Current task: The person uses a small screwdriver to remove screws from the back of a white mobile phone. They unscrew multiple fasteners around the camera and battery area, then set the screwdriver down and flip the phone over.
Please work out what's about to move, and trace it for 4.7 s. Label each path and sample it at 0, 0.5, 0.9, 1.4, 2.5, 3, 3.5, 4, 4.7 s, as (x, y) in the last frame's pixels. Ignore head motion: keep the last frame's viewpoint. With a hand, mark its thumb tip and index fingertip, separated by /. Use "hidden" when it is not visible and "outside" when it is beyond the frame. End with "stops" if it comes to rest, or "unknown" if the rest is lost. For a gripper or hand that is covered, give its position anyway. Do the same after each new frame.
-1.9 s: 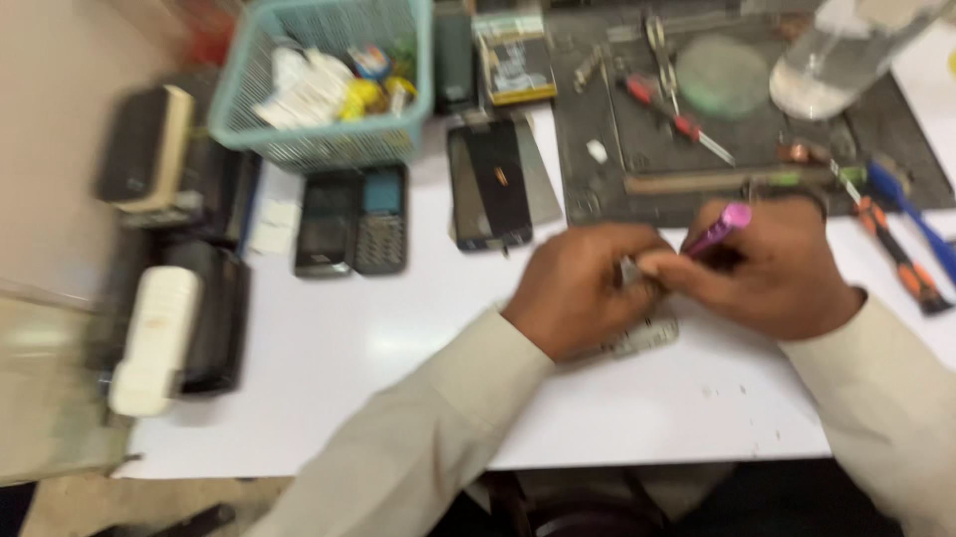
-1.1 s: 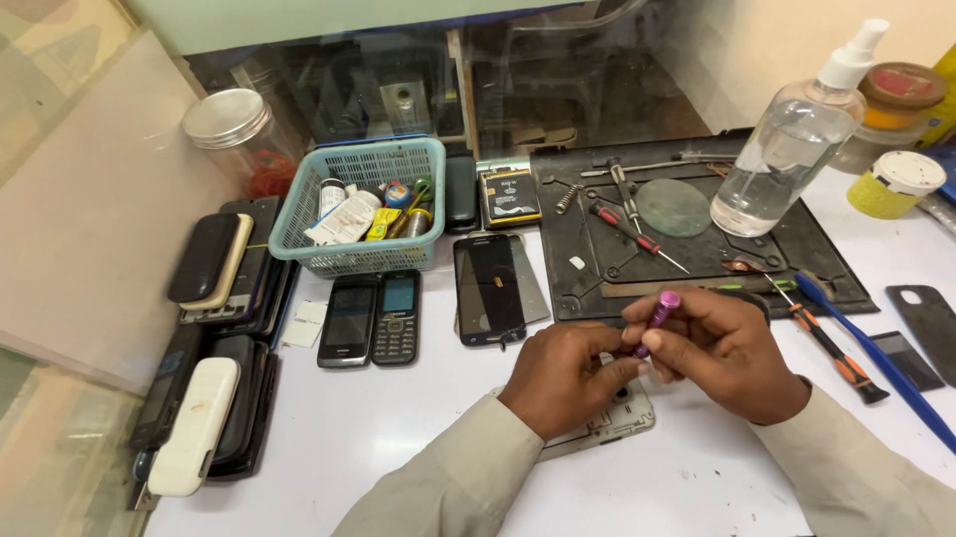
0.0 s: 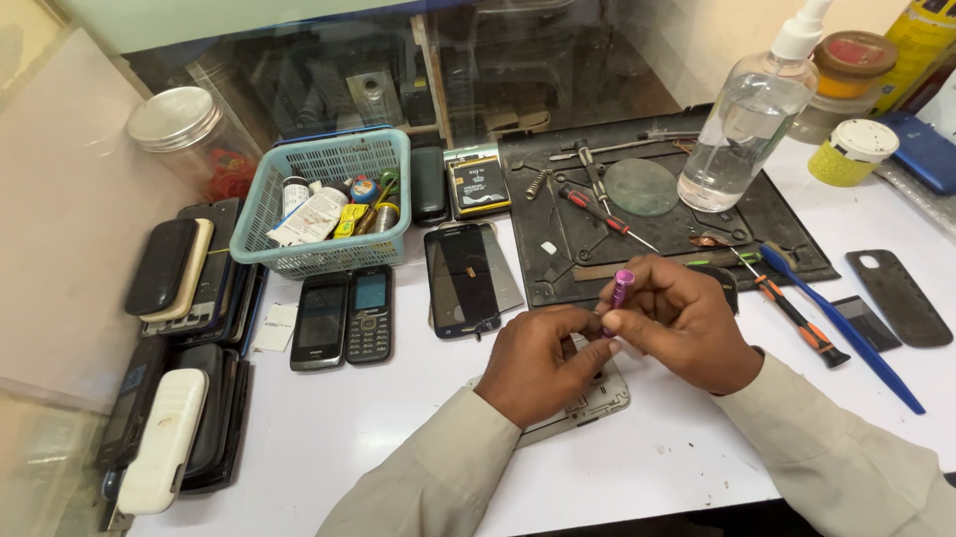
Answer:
purple screwdriver: (614, 312) (610, 318) (622, 318) (621, 315) (619, 318) (625, 323) (687, 262) (599, 274) (540, 283)
left hand: (615, 351)/(604, 337) (613, 356)/(604, 337) (611, 351)/(601, 337) (610, 356)/(598, 338) (617, 362)/(607, 351) (590, 366)/(601, 343) (521, 302)/(515, 283) (491, 278)/(480, 264) (478, 274)/(464, 259)
right hand: (614, 319)/(612, 298) (613, 328)/(602, 311) (599, 334)/(623, 314) (602, 331)/(620, 315) (624, 325)/(609, 307) (615, 336)/(640, 318) (681, 246)/(681, 253) (575, 294)/(573, 276) (544, 301)/(545, 281)

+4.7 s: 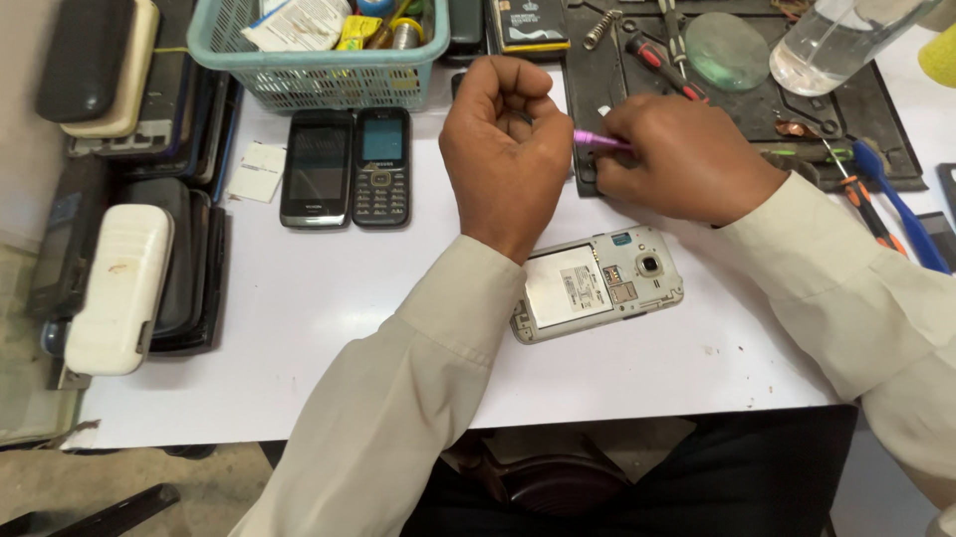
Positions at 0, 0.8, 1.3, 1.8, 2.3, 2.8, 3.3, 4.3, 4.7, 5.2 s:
purple screwdriver: (609, 143) (738, 265) (771, 195) (783, 212) (771, 222) (759, 223) (809, 211) (751, 233) (718, 256) (705, 263)
white smartphone with open back: (593, 283) (593, 283) (593, 283) (592, 288) (595, 291) (604, 303) (583, 319) (577, 275) (578, 256) (578, 261)
left hand: (554, 113)/(543, 89) (581, 135)/(585, 102) (657, 254)/(633, 197) (657, 306)/(653, 216) (615, 270)/(642, 212) (663, 308)/(629, 236) (654, 303)/(622, 220) (638, 301)/(627, 226) (644, 307)/(628, 222) (647, 311)/(626, 235)
right hand: (612, 165)/(614, 143) (713, 282)/(714, 267) (739, 204)/(751, 202) (763, 207)/(773, 214) (748, 221)/(753, 219) (738, 218)/(744, 221) (781, 213)/(782, 218) (727, 234)/(735, 232) (688, 265)/(691, 249) (687, 268)/(683, 259)

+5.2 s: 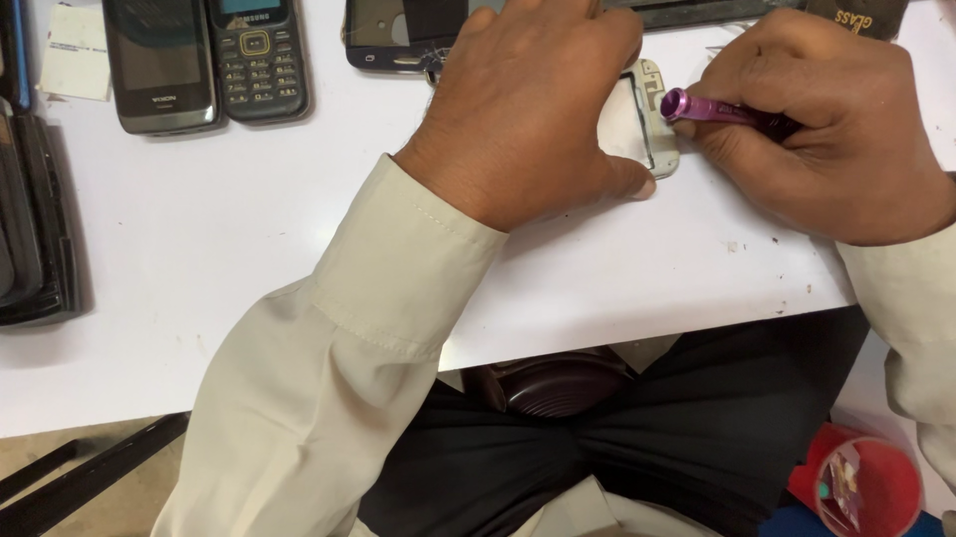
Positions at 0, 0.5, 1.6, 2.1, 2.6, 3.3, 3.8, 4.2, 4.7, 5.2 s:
purple screwdriver: (727, 113) (726, 119) (731, 127) (838, 32) (818, 44) (802, 49) (806, 46) (786, 38) (796, 38) (808, 38)
left hand: (644, 191)/(615, 84) (646, 193)/(615, 88) (644, 197)/(614, 86) (632, 199)/(614, 64) (631, 203)/(616, 65) (636, 199)/(625, 66) (707, 126)/(696, 94) (708, 114)/(703, 89) (724, 110)/(715, 84) (730, 113)/(720, 88)
right hand: (700, 124)/(696, 112) (703, 129)/(694, 118) (724, 132)/(708, 115) (872, 26)/(787, 49) (760, 90)/(761, 65) (724, 107)/(736, 87) (686, 113)/(740, 96) (745, 77)/(763, 50) (740, 70)/(765, 50) (730, 87)/(770, 57)

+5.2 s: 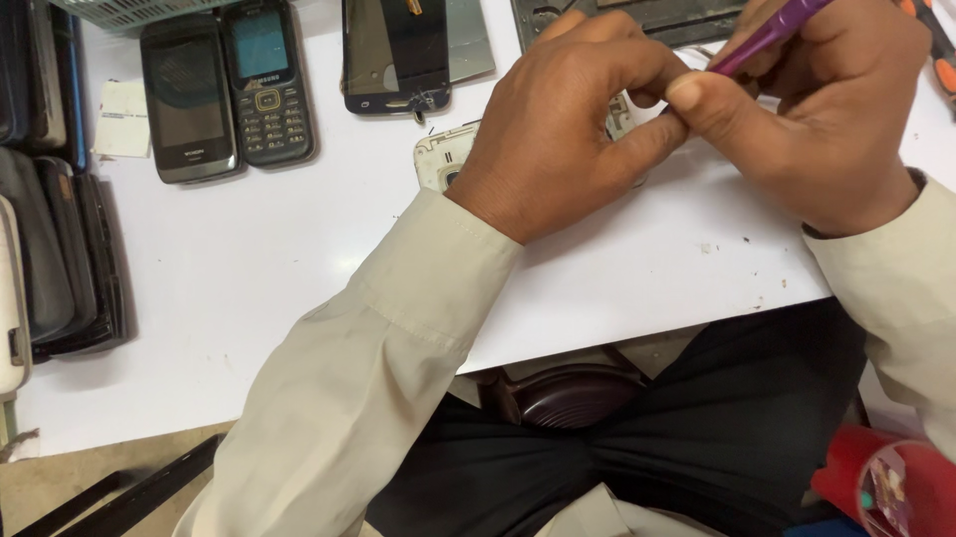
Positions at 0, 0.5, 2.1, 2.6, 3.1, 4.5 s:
purple screwdriver: (750, 49) (756, 47) (745, 45) outside hidden hidden
left hand: (687, 120)/(676, 98) (686, 120)/(676, 100) (682, 125)/(671, 105) (692, 65)/(683, 38) outside/(466, 38) outside/(555, 54)
right hand: (686, 97)/(721, 68) (690, 100)/(717, 74) (709, 90)/(713, 69) (740, 42)/(737, 18) outside (651, 179)/(661, 161)

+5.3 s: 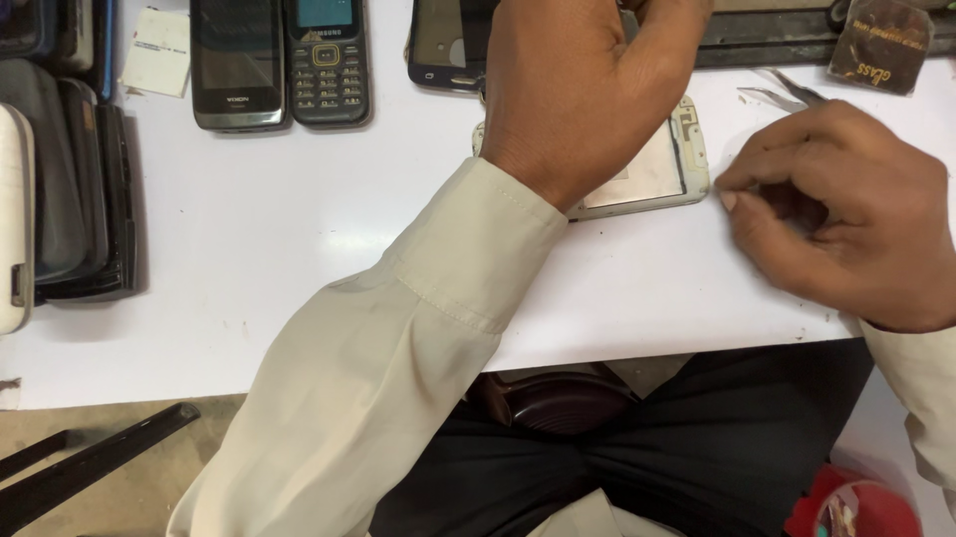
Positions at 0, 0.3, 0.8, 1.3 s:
left hand: outside/(668, 47) outside/(663, 56) (770, 16)/(729, 37) (801, 146)/(804, 122)
right hand: (730, 205)/(735, 188) (725, 211)/(720, 187) (780, 168)/(808, 117) (811, 150)/(844, 51)

